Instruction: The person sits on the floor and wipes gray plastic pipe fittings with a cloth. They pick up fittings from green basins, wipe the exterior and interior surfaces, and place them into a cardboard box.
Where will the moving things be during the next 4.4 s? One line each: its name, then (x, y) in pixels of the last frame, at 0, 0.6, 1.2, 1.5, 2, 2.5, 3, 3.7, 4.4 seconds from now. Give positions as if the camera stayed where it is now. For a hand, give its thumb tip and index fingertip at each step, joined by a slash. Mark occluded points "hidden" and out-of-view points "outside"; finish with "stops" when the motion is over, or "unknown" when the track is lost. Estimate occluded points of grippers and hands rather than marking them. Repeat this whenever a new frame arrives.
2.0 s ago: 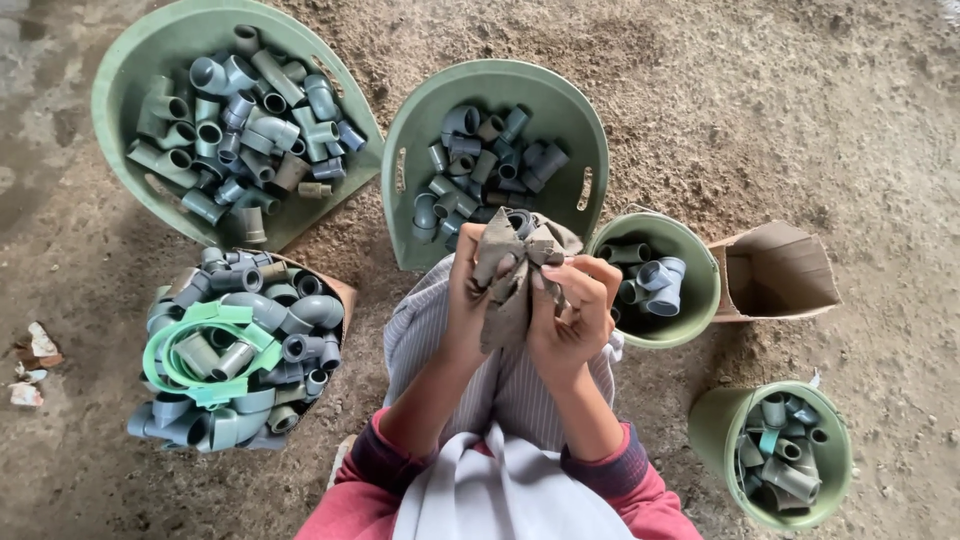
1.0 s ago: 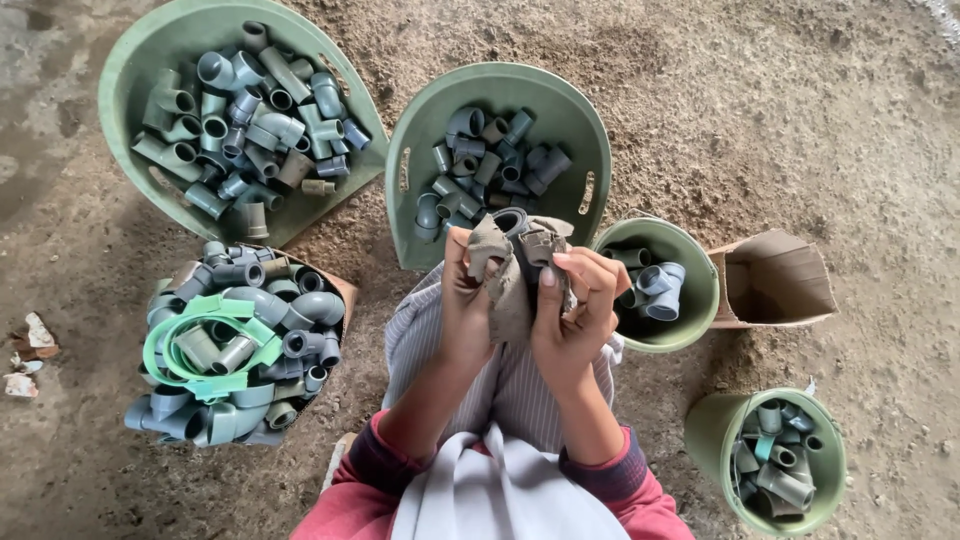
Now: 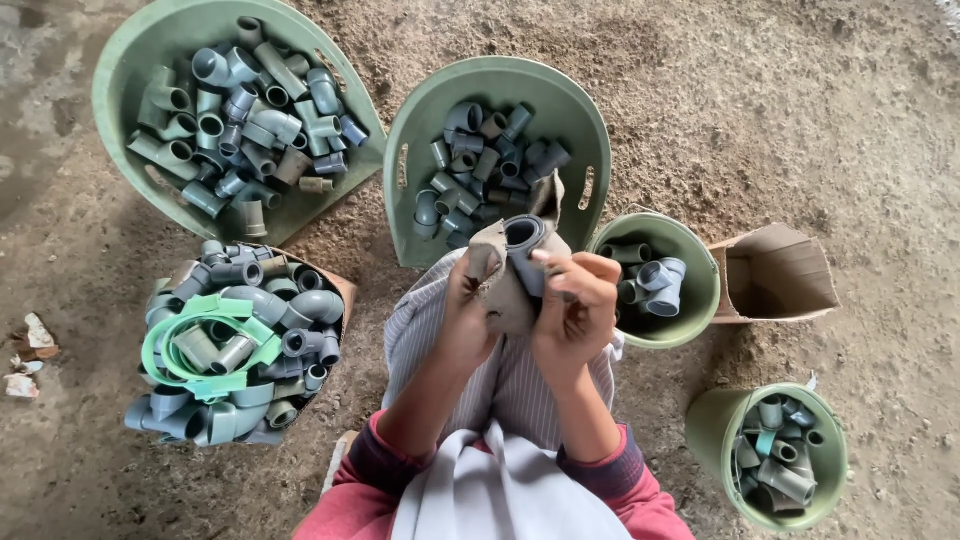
gray-brown wiping cloth: (506, 282) (498, 265) (489, 246) (492, 247) (474, 256) (469, 255) (469, 252) (475, 253) (474, 265)
gray straight pipe coupling: (528, 252) (530, 242) (522, 249) (496, 258) (499, 273) (494, 271) (501, 263) (513, 250) (533, 249)
left hand: (499, 264)/(499, 268) (520, 256)/(499, 254) (472, 252)/(509, 192) (442, 249)/(462, 225) (449, 261)/(493, 216) (443, 252)/(479, 215) (454, 268)/(493, 211) (491, 244)/(490, 261) (462, 234)/(479, 243)
right hand: (547, 265)/(552, 279) (512, 282)/(576, 261) (540, 281)/(577, 251) (554, 276)/(571, 283) (541, 256)/(536, 253) (541, 254)/(531, 249) (517, 269)/(531, 235) (543, 257)/(541, 232) (560, 247)/(552, 206)

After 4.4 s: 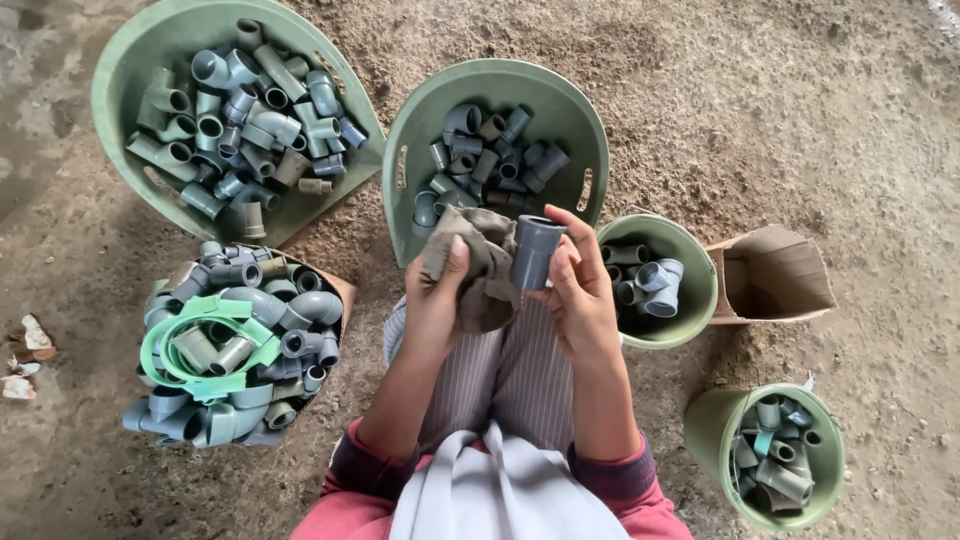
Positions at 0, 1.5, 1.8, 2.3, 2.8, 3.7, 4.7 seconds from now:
gray-brown wiping cloth: (477, 267) (507, 280) (499, 280) (536, 285) (503, 273) (498, 296) (504, 275)
gray straight pipe coupling: (535, 252) (551, 268) (550, 273) (561, 260) (548, 273) (488, 245) (489, 256)
left hand: (466, 237)/(483, 246) (526, 286)/(518, 268) (518, 265)/(512, 247) (552, 296)/(569, 270) (517, 256)/(534, 232) (457, 234)/(503, 213) (474, 276)/(447, 247)
right hand: (563, 250)/(555, 209) (553, 289)/(580, 235) (560, 294)/(578, 261) (566, 279)/(579, 252) (549, 291)/(571, 281) (536, 279)/(531, 278) (517, 291)/(533, 272)

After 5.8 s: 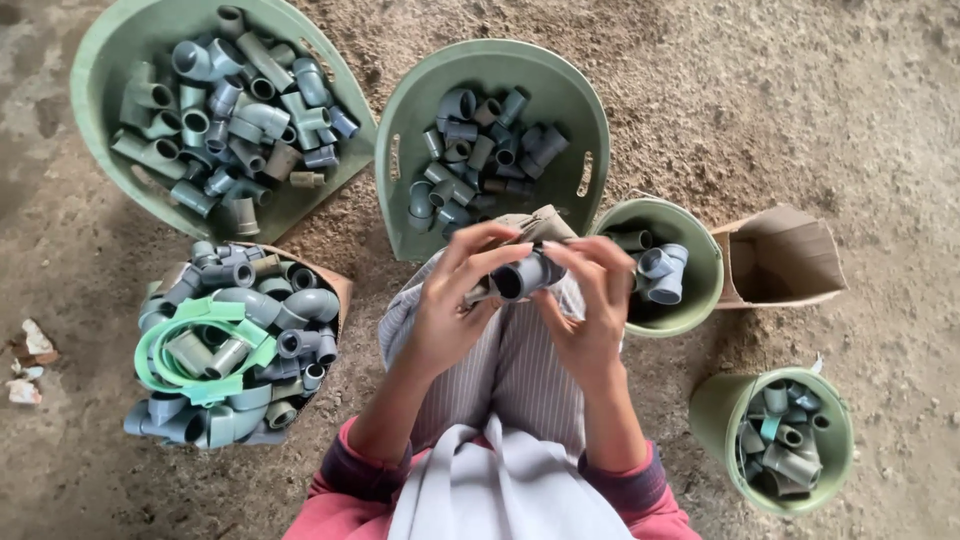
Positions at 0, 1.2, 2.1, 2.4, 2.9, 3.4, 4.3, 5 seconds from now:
gray-brown wiping cloth: (537, 233) (651, 266) (545, 194) (569, 173) (563, 211) (533, 316) (507, 299) (514, 321)
gray straight pipe coupling: hidden hidden (480, 208) (451, 158) (470, 205) (485, 272) (465, 287) (467, 303)
left hand: (518, 287)/(525, 248) (654, 261)/(671, 227) (479, 223)/(483, 198) (440, 160)/(431, 142) (432, 204)/(452, 179) (450, 280)/(464, 241) (462, 311)/(433, 244) (465, 333)/(446, 273)
right hand: (531, 283)/(556, 248) (665, 266)/(634, 243) (549, 201)/(547, 176) (579, 192)/(581, 169) (577, 203)/(584, 181) (546, 301)/(537, 291) (511, 330)/(507, 301) (505, 349)/(518, 316)

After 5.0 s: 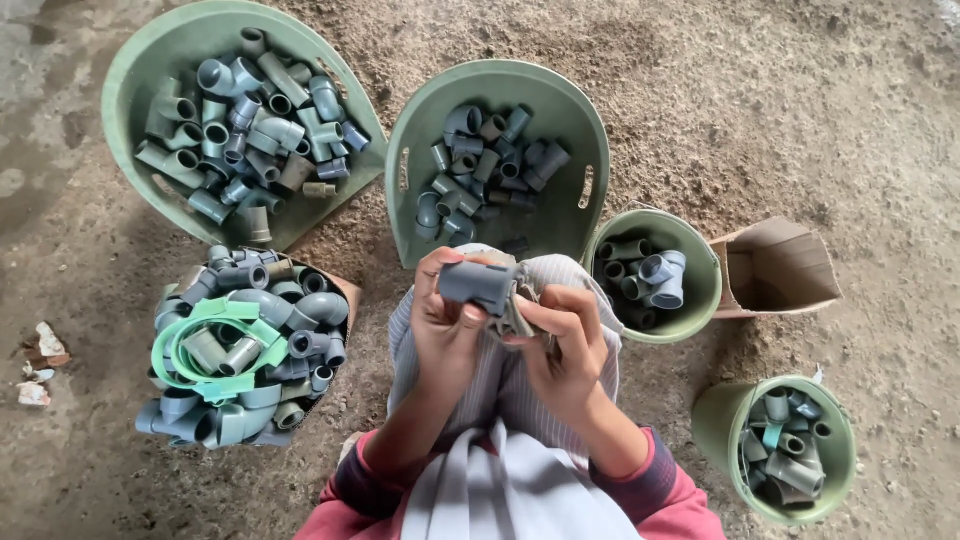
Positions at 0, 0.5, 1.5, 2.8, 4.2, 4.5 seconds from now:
gray-brown wiping cloth: (521, 303) (514, 281) (516, 286) (512, 276) (516, 303) (483, 305)
left hand: (476, 311)/(458, 261) (485, 313)/(456, 278) (499, 324)/(459, 284) (444, 266)/(462, 249) (438, 264)/(472, 249) (455, 265)/(502, 261)
right hand: (511, 328)/(524, 299) (528, 296)/(518, 262) (532, 318)/(521, 295) (511, 312)/(488, 311) (529, 313)/(510, 293) (505, 323)/(476, 315)

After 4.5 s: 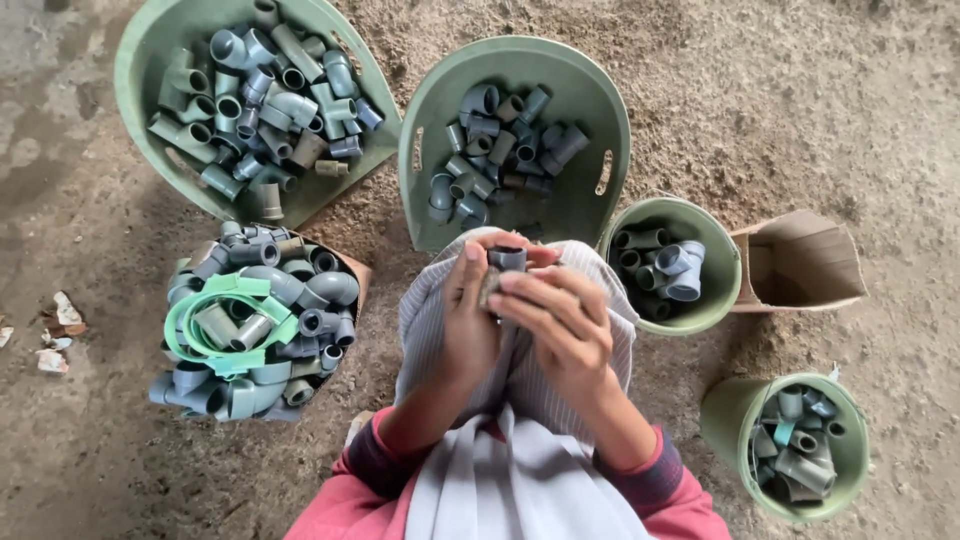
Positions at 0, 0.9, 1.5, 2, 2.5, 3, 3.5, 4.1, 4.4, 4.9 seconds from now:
gray-brown wiping cloth: (498, 288) (541, 270) (536, 269) (516, 276) (522, 274) (510, 263) (521, 273) (523, 285) (531, 296) (522, 263)
gray straight pipe coupling: (506, 270) (511, 290) (503, 295) (492, 292) (491, 297) (483, 288) (489, 294) (488, 311) (498, 331) (468, 291)
left hand: (469, 246)/(518, 243) (481, 258)/(541, 217) (478, 284)/(526, 232) (459, 241)/(495, 235) (470, 257)/(487, 251) (444, 246)/(497, 238) (466, 257)/(497, 195) (495, 276)/(528, 203) (493, 318)/(557, 267) (414, 263)/(454, 270)
right hand: (520, 308)/(490, 299) (542, 298)/(531, 289) (520, 309)/(523, 293) (512, 298)/(508, 280) (530, 279)/(522, 266) (511, 290)/(499, 274) (520, 290)/(511, 270) (515, 296)/(506, 276) (512, 302)/(498, 304) (498, 299)/(497, 269)

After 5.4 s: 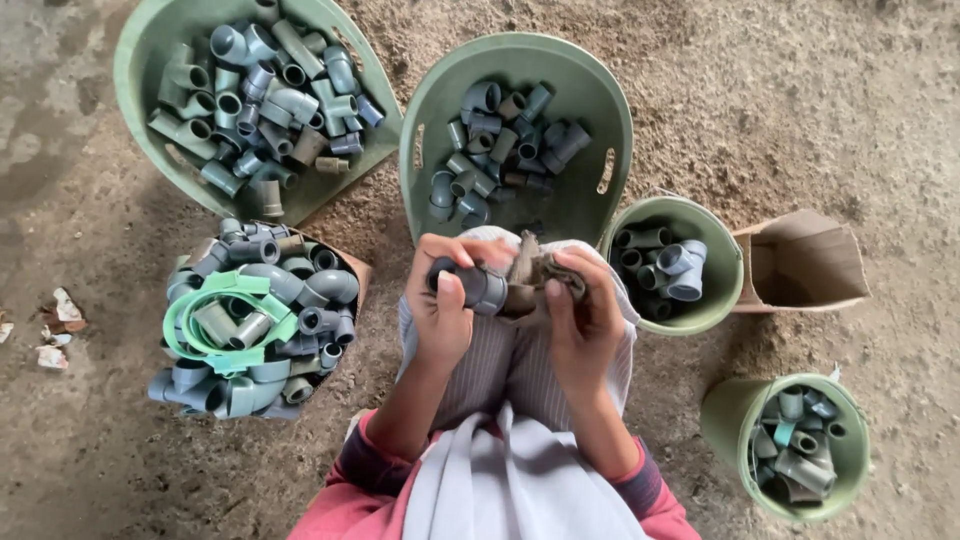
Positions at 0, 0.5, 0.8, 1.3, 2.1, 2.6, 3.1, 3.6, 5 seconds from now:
gray-brown wiping cloth: (540, 274) (550, 295) (532, 274) (546, 285) (586, 252) (533, 287) (556, 273) (531, 263) (531, 263)
gray straight pipe coupling: (468, 285) (476, 293) (498, 292) (511, 288) (523, 294) (504, 280) (491, 264) (619, 261) hidden
left hand: (441, 275)/(469, 267) (423, 350)/(459, 210) (482, 347)/(457, 195) (481, 249)/(503, 286) (558, 334)/(529, 258) (538, 310)/(527, 248) (510, 295)/(486, 225) (637, 281)/(602, 214) (556, 177)/(556, 155)
right hand: (556, 279)/(560, 256) (575, 313)/(580, 278) (495, 315)/(515, 272) (522, 301)/(550, 266) (596, 241)/(609, 207) (540, 284)/(528, 273) (580, 286)/(592, 265) (608, 287)/(636, 256) (579, 150)/(579, 143)

